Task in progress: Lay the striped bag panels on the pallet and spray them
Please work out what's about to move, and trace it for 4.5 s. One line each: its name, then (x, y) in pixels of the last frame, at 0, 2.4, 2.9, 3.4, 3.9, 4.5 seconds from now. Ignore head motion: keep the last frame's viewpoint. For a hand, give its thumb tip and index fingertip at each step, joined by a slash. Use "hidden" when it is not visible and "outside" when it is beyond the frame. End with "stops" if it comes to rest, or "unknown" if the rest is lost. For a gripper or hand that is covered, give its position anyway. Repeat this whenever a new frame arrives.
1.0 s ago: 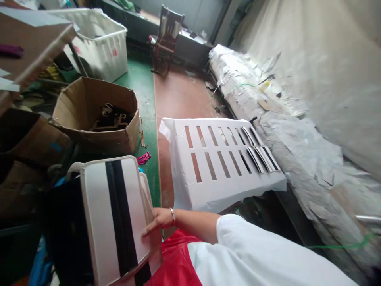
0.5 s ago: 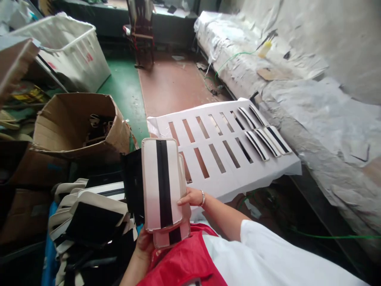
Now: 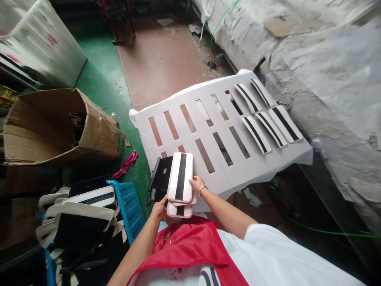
white bag panel with black stripe: (180, 177) (275, 131) (274, 135) (254, 139) (250, 141) (252, 138)
white bag panel with black stripe: hidden hidden (211, 175) (220, 177) (231, 175) (230, 163)
right hand: (189, 180)/(192, 176) (281, 136)/(277, 136) (277, 141)/(274, 141) (254, 141)/(252, 142) (249, 144)/(252, 139) (232, 152)/(233, 157)

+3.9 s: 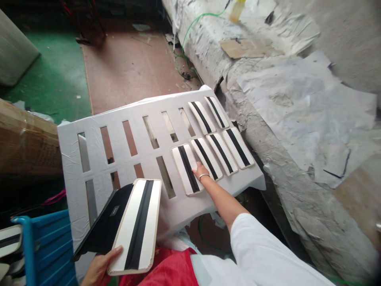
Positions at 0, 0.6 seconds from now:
white bag panel with black stripe: (139, 225) (149, 204)
left hand: (126, 248)/(121, 253) (135, 220)/(141, 224)
right hand: (190, 171)/(196, 165) (159, 187)/(162, 191)

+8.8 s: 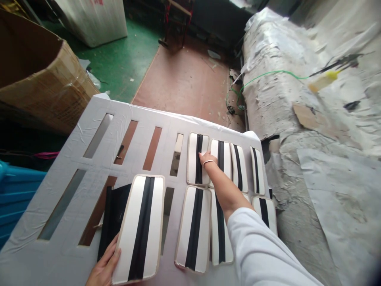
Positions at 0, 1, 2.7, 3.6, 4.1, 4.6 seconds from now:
white bag panel with black stripe: hidden (198, 151) (178, 154) (178, 147) stops
right hand: (200, 153)/(210, 152) (200, 150)/(201, 150) (177, 148)/(188, 139) (150, 163)/(162, 153) outside (74, 167)/(78, 168)

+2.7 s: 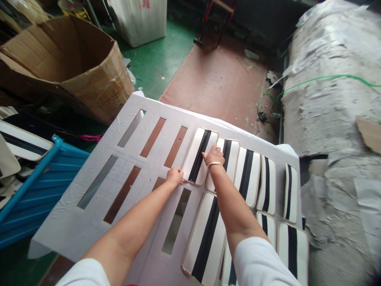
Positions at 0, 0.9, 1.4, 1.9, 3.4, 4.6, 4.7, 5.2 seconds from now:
white bag panel with black stripe: hidden (125, 138) (125, 138) (125, 138) (101, 125) outside outside (92, 214)
left hand: (183, 172)/(184, 174) outside outside (53, 154)/(46, 142) (51, 152)/(50, 144) outside outside (80, 228)/(92, 226)
right hand: (200, 151)/(213, 144) (173, 162)/(185, 154) (10, 158)/(18, 159) (105, 152)/(107, 153) (103, 126)/(103, 125) (45, 216)/(57, 215) (65, 215)/(76, 213) (126, 228)/(134, 224)

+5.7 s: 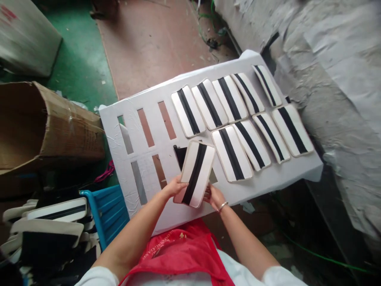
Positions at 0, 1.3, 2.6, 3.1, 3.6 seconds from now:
white bag panel with black stripe: (195, 173) (180, 171) hidden (179, 168) (179, 168)
white bag panel with black stripe: (48, 242) (48, 242) (46, 239) (32, 257) (132, 202)
left hand: (190, 185)/(190, 181) (174, 182)/(175, 188) (78, 228)/(64, 226) outside unknown
right hand: (210, 179)/(204, 183) (184, 162)/(191, 164) unknown

